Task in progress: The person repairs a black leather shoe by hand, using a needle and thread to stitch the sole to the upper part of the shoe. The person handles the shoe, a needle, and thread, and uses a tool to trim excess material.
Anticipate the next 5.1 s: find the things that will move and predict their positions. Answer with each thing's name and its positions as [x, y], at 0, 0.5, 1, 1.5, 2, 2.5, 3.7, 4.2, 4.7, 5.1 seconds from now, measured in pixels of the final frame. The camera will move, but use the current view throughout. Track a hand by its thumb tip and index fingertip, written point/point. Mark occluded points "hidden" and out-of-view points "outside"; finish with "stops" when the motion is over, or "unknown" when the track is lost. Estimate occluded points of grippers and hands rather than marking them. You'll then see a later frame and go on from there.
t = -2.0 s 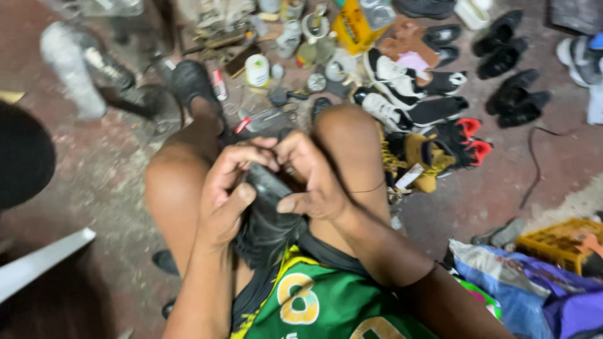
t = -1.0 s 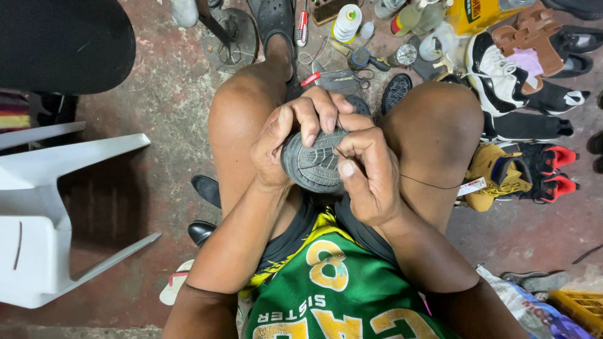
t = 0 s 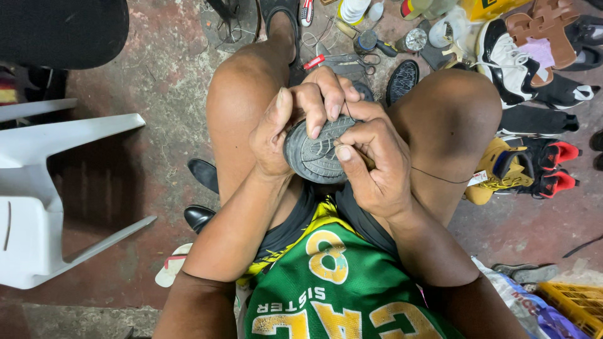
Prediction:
black leather lace-up shoe: [318, 151] [317, 151] [312, 135] [343, 160] [340, 137] [345, 96] [333, 98] [329, 96] [330, 95] [332, 101]
wooden-handled stitching awl: [366, 158] [368, 160] [357, 143] [363, 159] [368, 171] [372, 182] [375, 180] hidden hidden hidden
black stitching thread: [438, 177] [440, 177] [462, 174] stops
left hand: [279, 89]/[311, 140] [278, 86]/[311, 139] [244, 58]/[292, 96] [365, 151]/[321, 47] [351, 127]/[306, 24] [300, 88]/[291, 78] [322, 111]/[308, 85] [325, 105]/[307, 85] [321, 108]/[302, 88] [318, 108]/[298, 94]
right hand: [343, 147]/[344, 139] [344, 147]/[343, 140] [324, 156]/[330, 99] [364, 120]/[362, 84] [393, 117]/[371, 83] [396, 125]/[344, 142] [387, 119]/[344, 171] [387, 119]/[339, 170] [389, 123]/[336, 162] [391, 132]/[353, 144]

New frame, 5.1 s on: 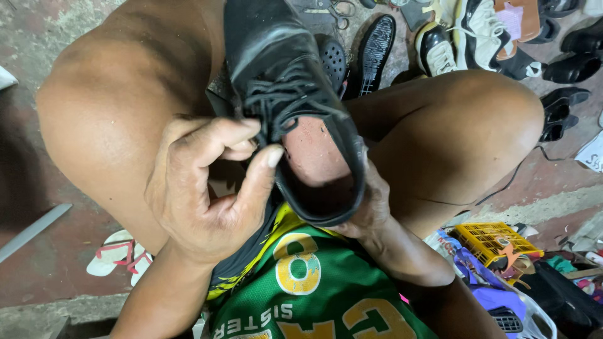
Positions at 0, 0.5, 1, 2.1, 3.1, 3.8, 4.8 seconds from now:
black leather lace-up shoe: [292, 105] [306, 108] [332, 172] [376, 316] [315, 325] [290, 337] outside
wooden-handled stitching awl: hidden hidden [483, 242] hidden outside hidden outside
black stitching thread: [443, 201] [426, 218] [425, 226] outside [400, 178] outside outside
left hand: [273, 142]/[240, 127] [314, 187]/[319, 161] [268, 241]/[298, 169] [368, 330]/[395, 287] outside/[312, 282] outside/[285, 292] outside
right hand: [364, 143]/[313, 145] [316, 196]/[327, 136] [467, 267]/[482, 174] outside outside outside outside

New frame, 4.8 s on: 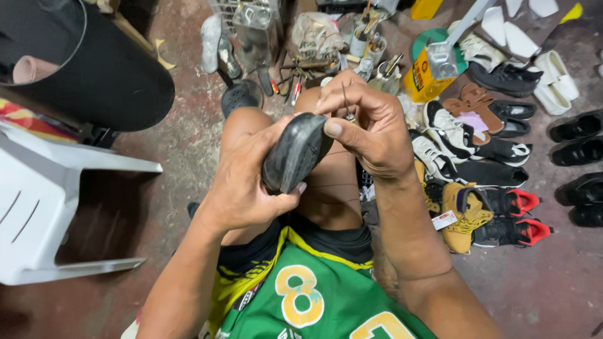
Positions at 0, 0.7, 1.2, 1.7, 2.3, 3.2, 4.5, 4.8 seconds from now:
black leather lace-up shoe: [295, 155] [299, 144] [284, 179] [281, 164] [277, 152] [311, 162] [331, 170] [328, 182]
wooden-handled stitching awl: [349, 113] [361, 102] [307, 119] [307, 127] [310, 160] [336, 170] [355, 173] [399, 170]
black stitching thread: [341, 174] [329, 186] [343, 183] [337, 181] [327, 158] stops
left hand: [297, 190]/[289, 117] [293, 188]/[291, 116] [266, 180]/[283, 138] [253, 137]/[285, 128] [255, 141]/[285, 129] [314, 171]/[323, 139] [340, 180]/[340, 148] [238, 169]/[230, 168]
right hand: [329, 128]/[322, 113] [328, 116]/[331, 109] [286, 129]/[288, 124] [288, 136]/[288, 130] [295, 156]/[282, 142] [360, 181]/[334, 164] [366, 184]/[357, 180] [392, 172]/[386, 169]

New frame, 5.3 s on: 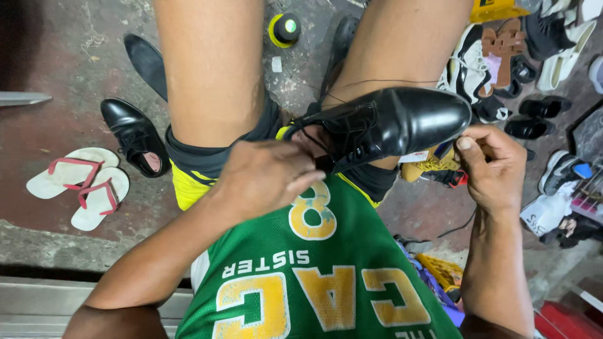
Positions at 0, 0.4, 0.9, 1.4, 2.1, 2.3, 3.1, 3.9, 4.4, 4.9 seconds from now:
black leather lace-up shoe: [377, 127] [390, 112] [369, 126] [348, 139] [318, 141] [317, 149] [311, 152] [311, 149] [329, 144] [320, 144]
wooden-handled stitching awl: [459, 146] [465, 134] [457, 146] [427, 159] [422, 170] [411, 175] [405, 177] [412, 186] [409, 176] [408, 178]
black stitching thread: [363, 83] [363, 83] [363, 83] [363, 83] [363, 83] [363, 83] [363, 83] [363, 83] [363, 83] [386, 121]
left hand: [317, 179]/[308, 170] [327, 128]/[329, 113] [248, 164]/[244, 165] [292, 161]/[305, 154] [305, 160]/[328, 132] [313, 168]/[336, 138] [297, 178]/[322, 139] [293, 179]/[323, 144] [284, 168]/[307, 140] [271, 156]/[288, 132]
right hand: [460, 139]/[460, 138] [478, 133]/[467, 128] [460, 146]/[456, 142] [434, 166]/[431, 156] [431, 176]/[427, 176] [421, 181]/[423, 186] [410, 183]/[413, 179] [405, 180]/[408, 186] [397, 192]/[416, 175] [380, 183]/[423, 185]

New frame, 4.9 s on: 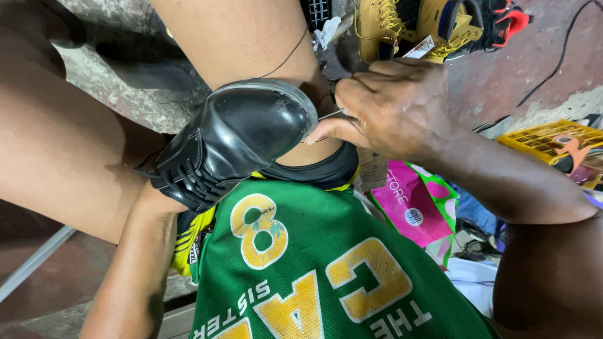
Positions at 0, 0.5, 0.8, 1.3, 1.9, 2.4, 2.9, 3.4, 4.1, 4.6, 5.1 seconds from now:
black leather lace-up shoe: [234, 139] [239, 148] [232, 146] [228, 151] [290, 118] [219, 136] [146, 138] [171, 152] [138, 146] [135, 131] [159, 142]
wooden-handled stitching awl: [339, 112] [335, 113] [333, 113] [349, 107] [335, 107] [317, 106] [293, 74] [303, 73] [267, 106] [315, 52] outside
black stitching thread: [287, 58] [297, 61] [293, 56] [332, 124] [311, 27] [254, 136] [187, 146] [195, 135] [120, 182] [163, 162] [218, 135]
left hand: [216, 173]/[219, 137] [205, 173]/[210, 143] [199, 182]/[206, 155] [166, 231]/[173, 208] [310, 149]/[306, 68] [253, 163]/[203, 50] [197, 157]/[119, 64] [213, 134]/[207, 117] [95, 186]/[59, 121] [234, 178]/[168, 85] [280, 190]/[117, 51]
right hand: [312, 139]/[360, 108] [307, 146]/[335, 120] [317, 140]/[357, 109] [350, 118]/[375, 108] [350, 112]/[357, 110] [271, 134]/[280, 131] [258, 102]/[256, 110] [277, 103]/[270, 111] [212, 122]/[207, 106] [294, 188]/[294, 185] outside

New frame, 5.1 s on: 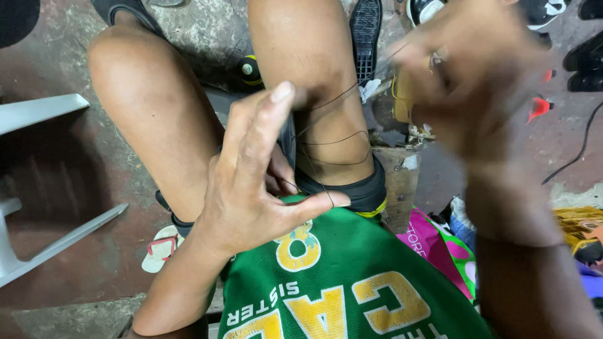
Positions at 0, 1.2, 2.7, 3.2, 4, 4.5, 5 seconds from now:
black leather lace-up shoe: [283, 146] [277, 148] [284, 154] [248, 153] [240, 163] [258, 165] [265, 154]
wooden-handled stitching awl: [436, 61] hidden hidden [430, 166] [535, 54] [490, 82] [402, 138]
black stitching thread: [330, 146] [332, 148] [328, 153] [343, 155] [336, 154] [324, 152] [331, 148]
left hand: [340, 199]/[278, 87] [325, 199]/[260, 85] [341, 204]/[269, 93] [334, 191]/[273, 94] [354, 198]/[304, 98] [349, 186]/[277, 92] [208, 191]/[197, 181]
right hand: [400, 57]/[405, 59] [459, 40]/[452, 10] [538, 60]/[555, 26] [374, 176]/[374, 169] [546, 20]/[523, 29] [399, 122]/[388, 100] [372, 157]/[374, 87]

